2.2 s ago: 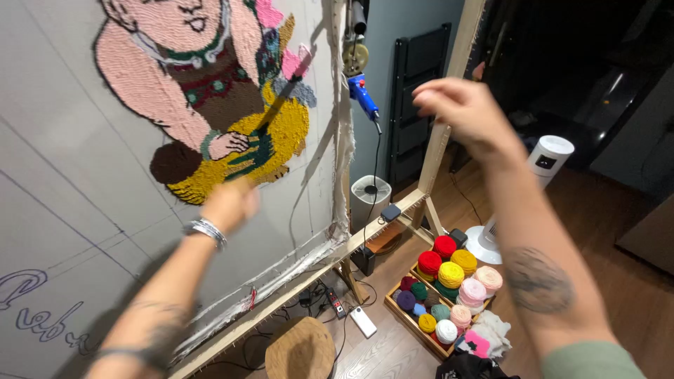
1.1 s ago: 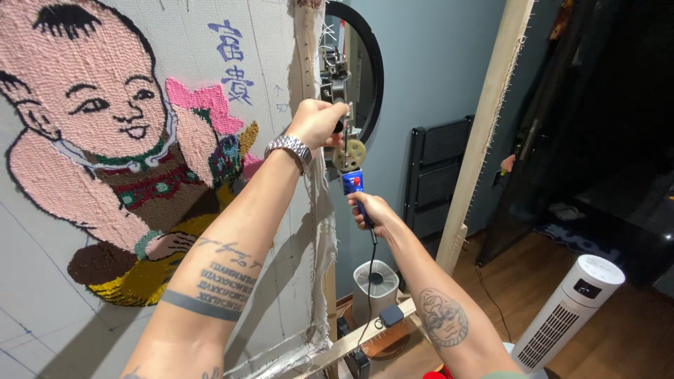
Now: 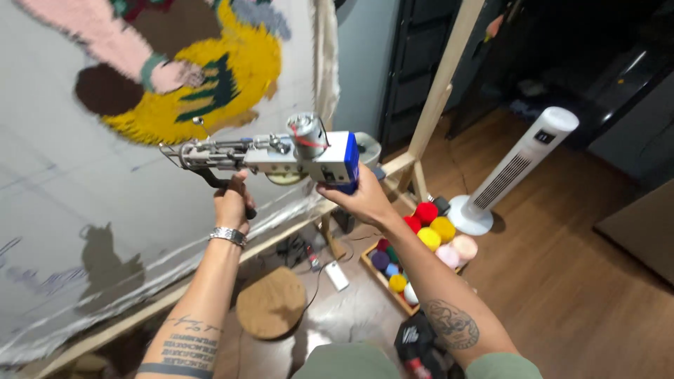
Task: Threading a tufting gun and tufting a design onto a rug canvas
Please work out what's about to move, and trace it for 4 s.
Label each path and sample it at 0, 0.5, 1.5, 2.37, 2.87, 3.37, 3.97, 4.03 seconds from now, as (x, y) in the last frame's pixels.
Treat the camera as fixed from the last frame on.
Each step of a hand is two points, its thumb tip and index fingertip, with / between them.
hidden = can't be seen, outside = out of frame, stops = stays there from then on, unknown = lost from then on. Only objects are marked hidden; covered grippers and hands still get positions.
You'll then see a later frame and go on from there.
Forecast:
tufting gun with blue handle: (276, 158) (202, 285) (322, 279) (241, 301) (262, 305) (274, 291) (280, 289) (280, 289)
left hand: (245, 171)/(244, 193) (186, 285)/(192, 292) (288, 303)/(274, 300) (209, 296)/(205, 301) (244, 297)/(244, 304) (255, 294)/(254, 297) (261, 290)/(260, 292) (261, 290)/(261, 293)
right hand: (318, 192)/(327, 167) (227, 343)/(246, 325) (377, 346)/(371, 296) (323, 261)/(326, 256) (315, 249)/(315, 249) (303, 259)/(307, 256) (311, 258)/(314, 251) (311, 258)/(313, 252)

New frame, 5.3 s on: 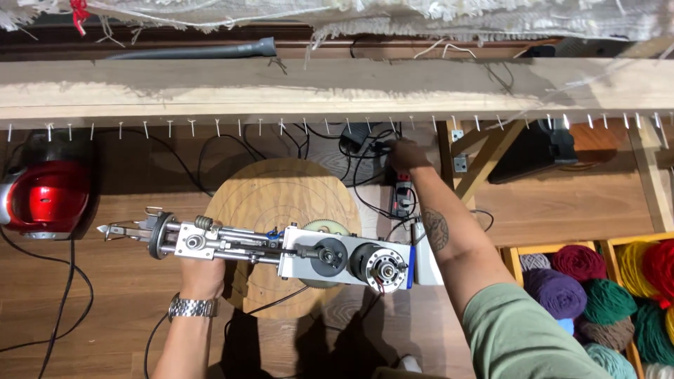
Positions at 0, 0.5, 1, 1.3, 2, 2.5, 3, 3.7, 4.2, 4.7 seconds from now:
tufting gun with blue handle: (286, 253) (296, 245) (299, 241) (302, 237) (304, 240) (293, 245) (286, 246) (343, 197) (323, 176) (317, 180)
black power plug: (383, 148) (392, 152) (407, 152) (418, 169) (416, 171) (414, 177) (425, 161) stops
left hand: (225, 224)/(217, 234) (240, 216)/(233, 227) (242, 217)/(235, 228) (245, 216)/(238, 227) (248, 213)/(241, 224) (252, 211)/(245, 222) (265, 201)/(259, 212) (288, 228)/(281, 240) (227, 257)/(216, 272) (211, 286)/(211, 273)
right hand: (392, 156)/(388, 146) (403, 156)/(404, 147) (407, 154)/(408, 149) (418, 168)/(426, 164) (420, 167)/(427, 166) (421, 166)/(426, 162) (428, 139)/(436, 135) (446, 290)/(428, 244) (307, 279)/(320, 273) (252, 281)/(277, 293)

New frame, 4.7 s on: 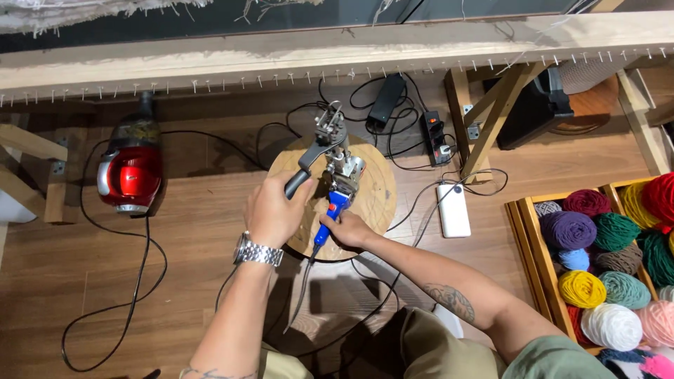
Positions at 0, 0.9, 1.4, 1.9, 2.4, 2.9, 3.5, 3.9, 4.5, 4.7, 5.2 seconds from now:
tufting gun with blue handle: (339, 168) (337, 154) (315, 159) stops
left hand: (311, 182)/(305, 180) (432, 201)/(421, 189) outside outside outside outside outside outside outside outside outside
right hand: (317, 213)/(333, 229) (516, 230)/(514, 234) outside outside outside outside outside outside outside outside outside

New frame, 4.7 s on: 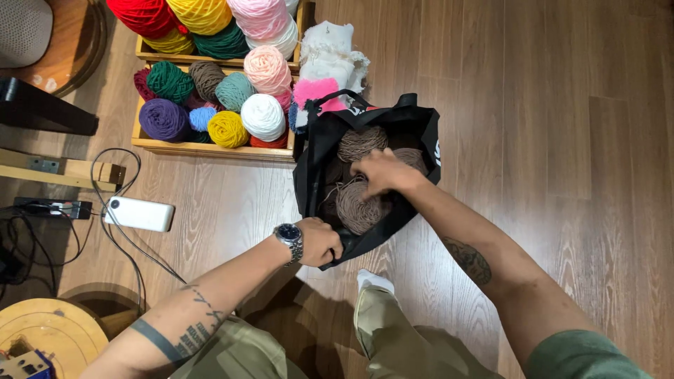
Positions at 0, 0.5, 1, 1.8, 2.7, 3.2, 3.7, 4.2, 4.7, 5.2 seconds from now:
black Vans tote bag: (365, 179) (366, 177) (354, 188) stops
large brown yarn ball: (361, 204) (353, 195) (232, 130) (190, 173) (258, 202) stops
left hand: (332, 254)/(336, 258) (321, 228)/(332, 228) (323, 175)/(308, 144) outside outside outside outside unknown
right hand: (364, 198)/(354, 173) (365, 189)/(351, 163) (297, 89)/(264, 59) (211, 146)/(195, 136) (179, 236)/(163, 202) (180, 235)/(194, 232) unknown

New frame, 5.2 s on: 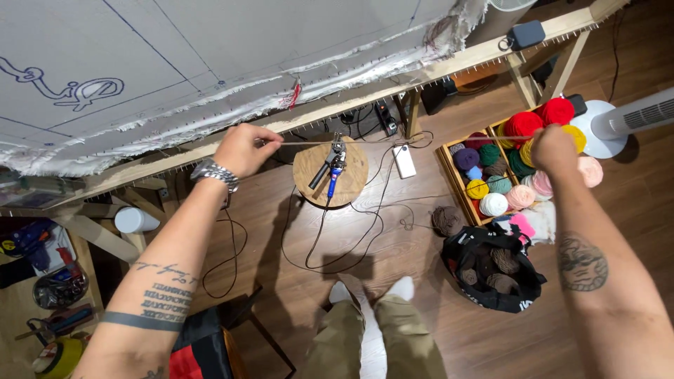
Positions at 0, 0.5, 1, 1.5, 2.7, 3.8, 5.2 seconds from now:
tufting gun with blue handle: (335, 163) (335, 163) (342, 155) (337, 162) (242, 168) (152, 207) (216, 251)
left hand: (283, 146)/(286, 141) (354, 122)/(353, 116) (348, 158)/(329, 153) (329, 158)/(322, 165) (180, 204)/(180, 205) (83, 254)/(86, 262) (147, 273)/(145, 277)
right hand: (528, 143)/(533, 146) (366, 124)/(358, 125) (403, 127)/(399, 127) (412, 154)/(406, 152) (234, 223)/(248, 206) (154, 291)/(162, 259) (203, 355)/(232, 311)

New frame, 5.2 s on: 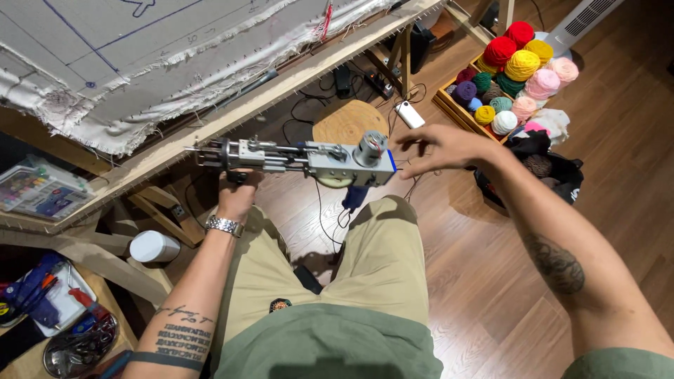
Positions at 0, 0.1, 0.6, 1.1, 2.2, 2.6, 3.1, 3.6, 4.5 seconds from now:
tufting gun with blue handle: (314, 161) (318, 170) (317, 190) (316, 211) (313, 223) (329, 198) stops
left hand: (263, 177)/(262, 181) (272, 181)/(269, 186) (258, 181)/(262, 175) (275, 225)/(261, 218) (270, 214)/(280, 227) (274, 74)/(275, 77) (266, 40)/(263, 46) (273, 22)/(272, 26) (315, 49)/(320, 38)
right hand: (400, 178)/(397, 147) (389, 192)/(391, 167) (384, 214)/(386, 192) (380, 231)/(383, 211) (379, 230)/(371, 207) (365, 61)/(363, 68) outside outside (313, 28)/(312, 32)

